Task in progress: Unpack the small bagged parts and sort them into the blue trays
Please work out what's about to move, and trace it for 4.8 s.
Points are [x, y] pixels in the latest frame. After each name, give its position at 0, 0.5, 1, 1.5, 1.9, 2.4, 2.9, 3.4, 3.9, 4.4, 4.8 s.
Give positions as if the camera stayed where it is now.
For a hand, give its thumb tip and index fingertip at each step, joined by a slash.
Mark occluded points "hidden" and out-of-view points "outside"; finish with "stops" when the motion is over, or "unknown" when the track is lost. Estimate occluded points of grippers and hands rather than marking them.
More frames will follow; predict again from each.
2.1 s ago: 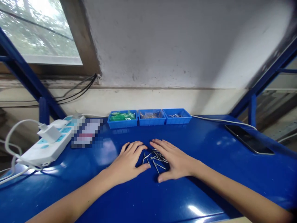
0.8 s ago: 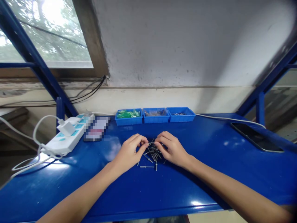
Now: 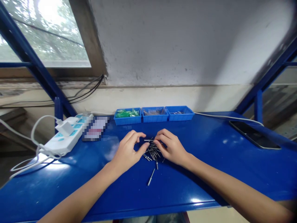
silver blind rivet: [149, 140] [151, 141] [184, 104] hidden hidden hidden hidden hidden hidden hidden hidden
silver blind rivet: [151, 177] [151, 177] [147, 166] [145, 143] [148, 141] [148, 140] [179, 101] hidden hidden hidden hidden
silver blind rivet: hidden hidden hidden hidden hidden hidden hidden [146, 140] [145, 131] [148, 132] [150, 132]
left hand: [144, 142]/[146, 137] [145, 141]/[145, 146] [149, 175]/[144, 171] [143, 146]/[145, 146] [143, 142]/[144, 143] [144, 143]/[144, 142] [150, 140]/[147, 140] [143, 139]/[144, 142] [143, 132]/[145, 132] [144, 131]/[146, 130] [145, 132]/[147, 134]
right hand: [156, 142]/[154, 142] [155, 144]/[152, 140] [186, 109]/[189, 107] [150, 148]/[149, 144] [152, 145]/[151, 144] [152, 143]/[152, 143] [183, 108]/[185, 102] [163, 122]/[166, 112] [163, 119]/[164, 112] [152, 135]/[151, 134] [155, 133]/[155, 134]

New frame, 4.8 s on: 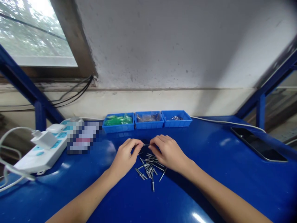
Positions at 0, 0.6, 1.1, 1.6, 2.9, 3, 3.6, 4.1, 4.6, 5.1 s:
silver blind rivet: [146, 145] [175, 114] hidden hidden hidden hidden hidden hidden hidden hidden
silver blind rivet: hidden [136, 156] [144, 152] [145, 151] [141, 155] [142, 155] [144, 153] [143, 152] [145, 153] [187, 123]
left hand: [140, 145]/[142, 146] [137, 158]/[136, 157] [138, 152]/[143, 149] [140, 152]/[140, 151] [136, 152]/[136, 158] [138, 153]/[139, 158] [139, 153]/[141, 155] [137, 150]/[138, 158] [139, 151]/[139, 159] [150, 177]/[149, 170]
right hand: [151, 146]/[152, 147] [180, 124]/[183, 118] [149, 154]/[147, 149] [148, 151]/[148, 152] [146, 158]/[146, 156] [147, 155]/[147, 156] [147, 154]/[148, 154] [146, 155]/[146, 153] [146, 156]/[146, 154] [192, 124]/[187, 126]

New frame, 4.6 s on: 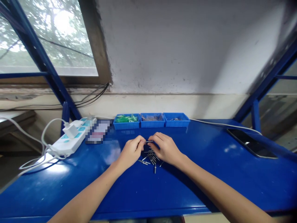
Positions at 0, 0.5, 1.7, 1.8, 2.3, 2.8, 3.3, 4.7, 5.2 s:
silver blind rivet: [149, 141] [181, 117] hidden hidden hidden hidden hidden hidden hidden
silver blind rivet: hidden [149, 157] [147, 146] [148, 145] [148, 140] [153, 134] [174, 121] hidden hidden
silver blind rivet: hidden hidden hidden hidden hidden hidden [145, 156] [147, 140] [147, 138]
left hand: [144, 140]/[144, 147] [152, 162]/[152, 157] [145, 145]/[146, 149] [146, 144]/[147, 146] [144, 141]/[145, 140] [147, 146]/[146, 148] [142, 156]/[142, 156] [144, 141]/[144, 143] [138, 141]/[144, 136]
right hand: [150, 143]/[149, 142] [184, 117]/[181, 120] [148, 148]/[148, 144] [149, 148]/[149, 145] [152, 142]/[152, 143] [160, 134]/[159, 134] [172, 128]/[170, 128] [152, 141]/[151, 141] [153, 139]/[152, 140]

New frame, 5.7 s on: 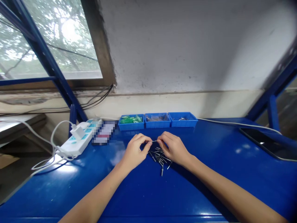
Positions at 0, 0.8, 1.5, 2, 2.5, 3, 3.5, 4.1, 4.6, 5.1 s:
silver blind rivet: hidden [147, 153] [154, 142] [154, 141] [154, 143] [174, 128] hidden hidden hidden hidden
left hand: [150, 143]/[152, 143] [144, 151]/[144, 155] [148, 143]/[150, 144] [149, 142]/[150, 143] [149, 143]/[150, 145] [152, 152]/[154, 150] [153, 150]/[155, 153] [155, 149]/[153, 147] [153, 145]/[154, 147] [152, 143]/[152, 149]
right hand: [159, 141]/[158, 142] [173, 131]/[174, 125] [158, 143]/[157, 144] [159, 143]/[157, 143] [159, 144]/[157, 144] [179, 125]/[177, 126] [167, 136]/[166, 134] [157, 146]/[160, 152] [160, 143]/[163, 151] [158, 147]/[157, 147]

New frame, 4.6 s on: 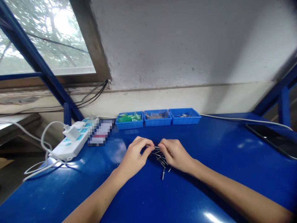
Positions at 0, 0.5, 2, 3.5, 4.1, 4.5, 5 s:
silver blind rivet: hidden hidden [150, 153] [155, 144] [179, 110] hidden hidden
left hand: [152, 146]/[153, 149] [151, 144]/[152, 150] [147, 154]/[148, 156] [150, 144]/[150, 145] [161, 156]/[161, 144] [158, 155]/[161, 151] [154, 151]/[155, 149]
right hand: [160, 145]/[163, 153] [157, 149]/[157, 148] [154, 153]/[153, 147] [160, 145]/[159, 146] [181, 117]/[182, 115] [171, 145]/[168, 141] [164, 149]/[163, 150]

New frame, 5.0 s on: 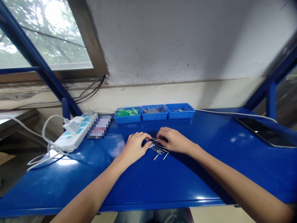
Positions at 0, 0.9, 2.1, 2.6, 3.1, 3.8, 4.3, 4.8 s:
silver blind rivet: [154, 142] [152, 138] [151, 136] [153, 138] [153, 138] [153, 136] [153, 136] [177, 109]
left hand: [150, 142]/[152, 140] [150, 138]/[151, 139] [147, 134]/[148, 139] [151, 138]/[148, 144] [150, 138]/[150, 139] [150, 137]/[150, 136] [145, 134]/[147, 136] [144, 143]/[145, 144]
right hand: [159, 140]/[158, 141] [158, 140]/[155, 140] [156, 139]/[155, 138] [156, 140]/[155, 141] [156, 140]/[155, 140] [158, 135]/[157, 136] [160, 135]/[159, 137] [176, 119]/[178, 111]

